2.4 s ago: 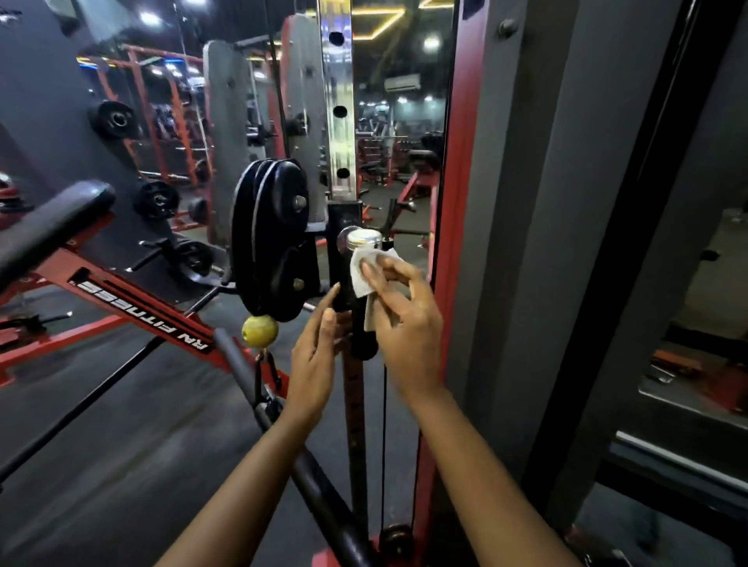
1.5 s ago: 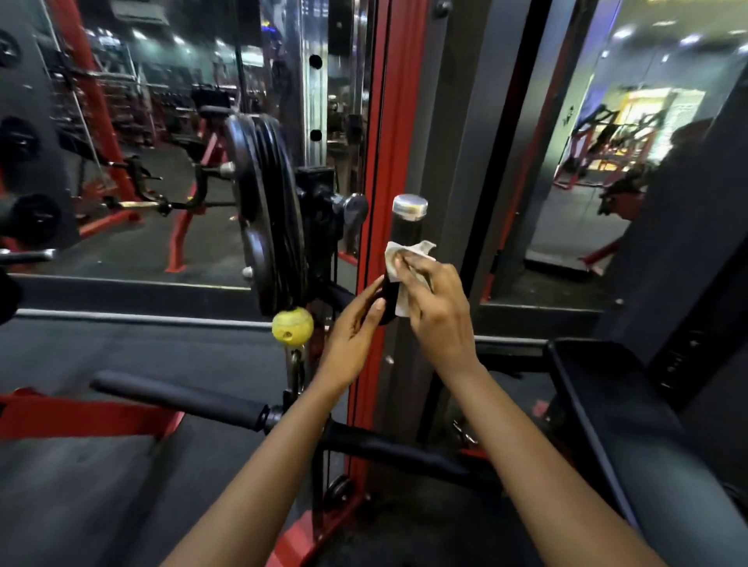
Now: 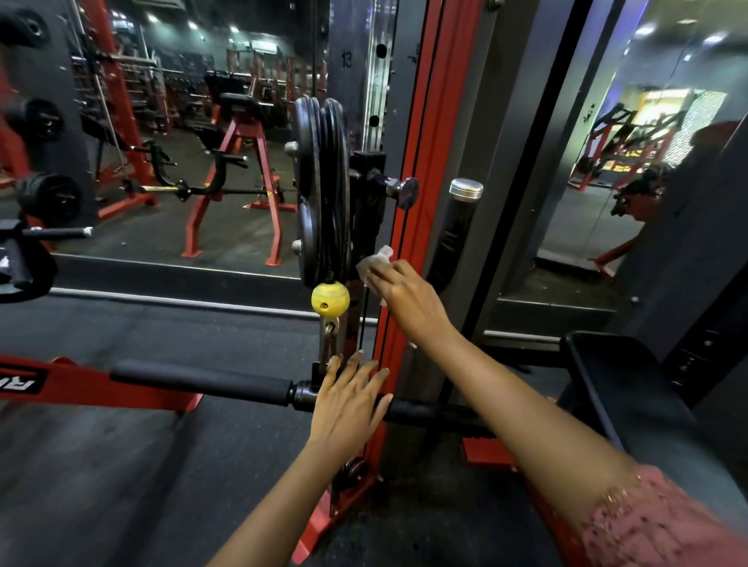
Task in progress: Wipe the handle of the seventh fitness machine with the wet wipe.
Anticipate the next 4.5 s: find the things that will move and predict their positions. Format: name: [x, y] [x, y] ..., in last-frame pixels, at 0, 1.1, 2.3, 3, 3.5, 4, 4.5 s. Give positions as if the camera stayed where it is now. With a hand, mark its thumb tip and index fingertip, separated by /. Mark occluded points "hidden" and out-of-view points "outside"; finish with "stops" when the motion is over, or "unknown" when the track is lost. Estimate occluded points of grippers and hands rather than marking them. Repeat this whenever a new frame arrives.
white wet wipe: [375, 264] [419, 292] [443, 290] [429, 308] [439, 343] [545, 490] outside
left hand: [386, 395]/[377, 381] [386, 371]/[376, 332] [430, 276]/[434, 255] [427, 285]/[422, 257] [431, 293]/[430, 266] [485, 490]/[487, 448] outside
right hand: [394, 310]/[376, 284] [434, 300]/[428, 300] [446, 296]/[462, 271] [430, 313]/[437, 296] [445, 332]/[451, 314] [543, 479]/[540, 457] outside

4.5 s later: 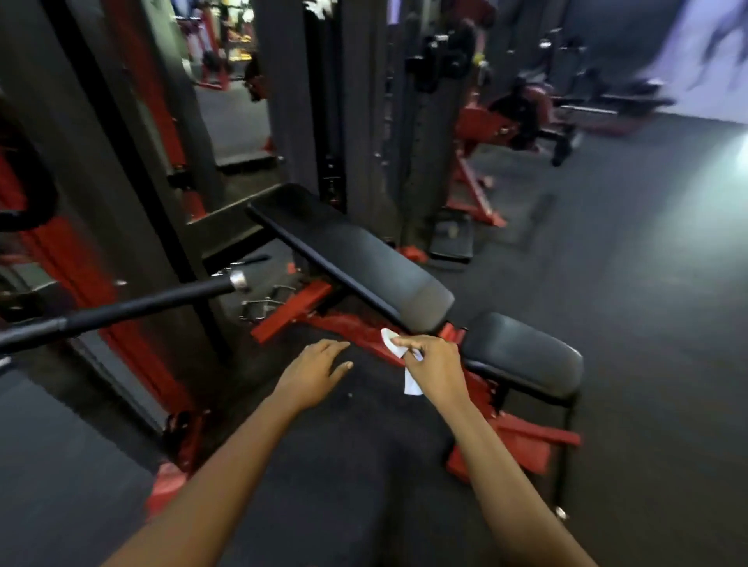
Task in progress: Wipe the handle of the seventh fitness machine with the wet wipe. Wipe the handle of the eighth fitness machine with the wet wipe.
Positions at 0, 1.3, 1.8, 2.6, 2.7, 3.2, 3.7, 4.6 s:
white wet wipe: [404, 359] outside [689, 450] [560, 455] [560, 464] [572, 459] [576, 485] [571, 466]
left hand: [352, 359]/[348, 337] outside/[740, 483] [612, 460]/[592, 446] [563, 511]/[548, 498] stops
right hand: [410, 353]/[395, 340] outside [680, 438]/[674, 442] [574, 468]/[564, 456] [574, 481]/[565, 467] [579, 458]/[573, 449] [581, 481]/[575, 469] [573, 467]/[571, 458]

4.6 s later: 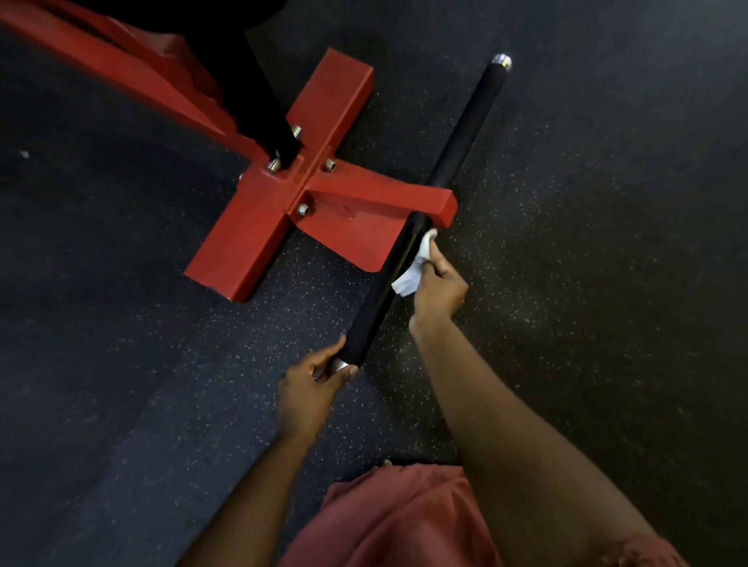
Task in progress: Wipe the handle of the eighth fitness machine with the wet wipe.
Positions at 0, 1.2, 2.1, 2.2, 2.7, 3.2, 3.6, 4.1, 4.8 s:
white wet wipe: [416, 264] [363, 302] [338, 311] [363, 261] [357, 297] [361, 292] [367, 387] [349, 377] [411, 269]
left hand: [353, 370]/[340, 336] [350, 370]/[335, 344] [350, 368]/[332, 345] [351, 367]/[332, 344] [352, 366]/[332, 342] [349, 370]/[333, 349] [327, 351]/[332, 343] [327, 342]/[340, 346] [369, 328]/[366, 290]
right hand: [419, 267]/[423, 248] [372, 312]/[363, 294] [356, 313]/[350, 303] [371, 259]/[363, 256] [359, 284]/[359, 281] [369, 297]/[360, 286] [370, 384]/[375, 372] [350, 383]/[349, 378] [410, 272]/[413, 257]

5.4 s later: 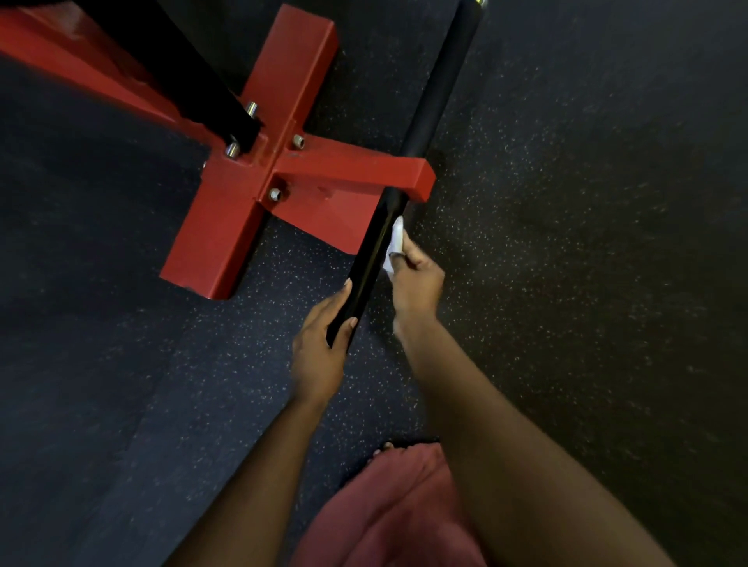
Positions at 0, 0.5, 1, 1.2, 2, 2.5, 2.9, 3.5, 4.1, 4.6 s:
white wet wipe: [394, 246] [377, 340] [625, 128] [612, 17] [425, 103] [422, 100] [456, 44] [436, 145] [446, 125] [462, 80]
left hand: [349, 317]/[347, 278] [347, 328]/[342, 293] [476, 161]/[452, 142] [497, 101]/[454, 65] [443, 166]/[389, 146] [435, 182]/[387, 146] [442, 165]/[388, 147] [439, 184]/[387, 146] [446, 165]/[386, 148] [439, 180]/[389, 143]
right hand: [391, 253]/[395, 234] [385, 337]/[388, 320] [635, 130]/[613, 88] [624, 20]/outside [446, 99]/[421, 112] [445, 100]/[418, 117] [479, 44]/[456, 35] [456, 133]/[443, 129] [452, 120]/[453, 114] [464, 84]/[461, 83]

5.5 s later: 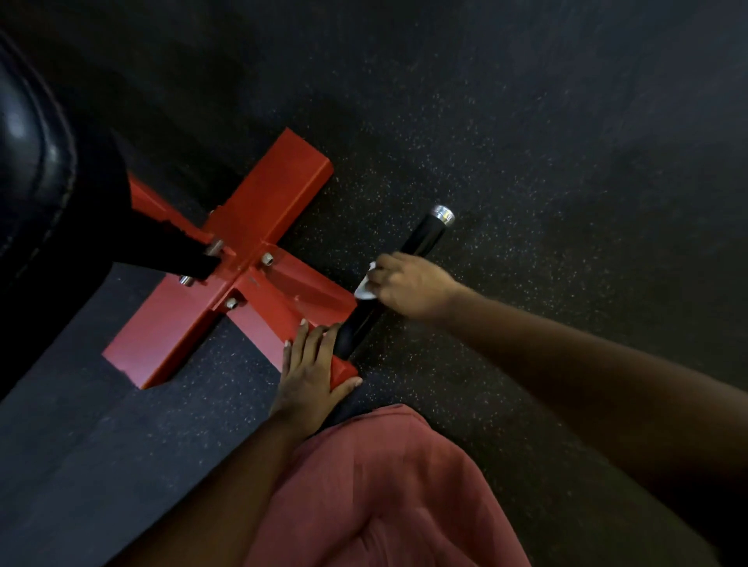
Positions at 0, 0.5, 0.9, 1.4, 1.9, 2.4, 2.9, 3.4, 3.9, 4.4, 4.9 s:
white wet wipe: [366, 285] [365, 289] [432, 204] [431, 206] [432, 206] [454, 233] [388, 312] [377, 325] [380, 483] hidden hidden
left hand: [363, 374]/[331, 322] [364, 371]/[334, 324] [418, 262]/[394, 225] [430, 247]/[415, 213] [431, 247]/[416, 213] [424, 241]/[415, 220] [370, 314]/[367, 288] [355, 331]/[353, 295] [314, 475]/[315, 409] unknown
right hand: [380, 283]/[366, 277] [375, 291]/[354, 285] [446, 206]/[424, 202] [458, 209]/[431, 196] [454, 207]/[430, 193] [456, 240]/[457, 221] [381, 314]/[388, 297] [371, 341]/[376, 322] [390, 448]/[368, 438] unknown

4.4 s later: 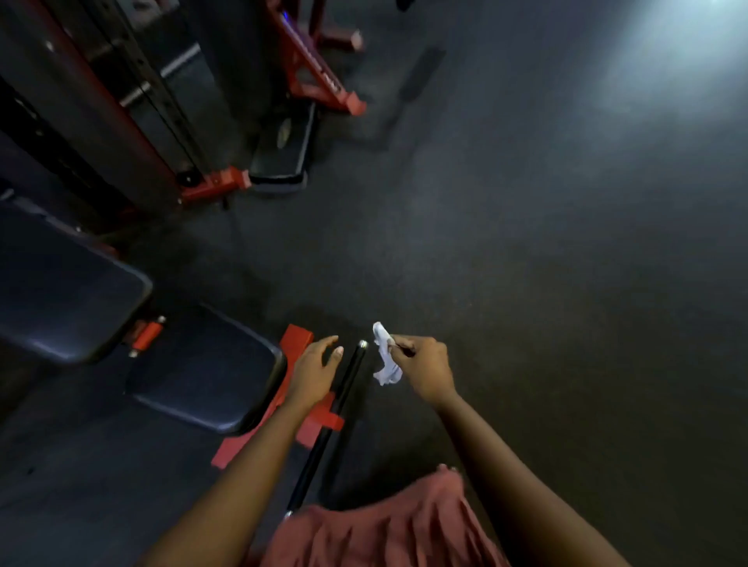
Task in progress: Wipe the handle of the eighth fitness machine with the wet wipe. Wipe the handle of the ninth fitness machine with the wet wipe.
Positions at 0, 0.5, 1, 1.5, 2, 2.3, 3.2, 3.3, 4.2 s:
white wet wipe: [386, 355] [447, 157] [342, 2] outside outside outside outside outside outside
left hand: [341, 343]/[339, 332] [375, 177]/[360, 173] [275, 34]/[253, 31] outside outside outside outside outside outside
right hand: [394, 339]/[391, 354] [446, 132]/[443, 154] outside outside outside outside outside outside outside

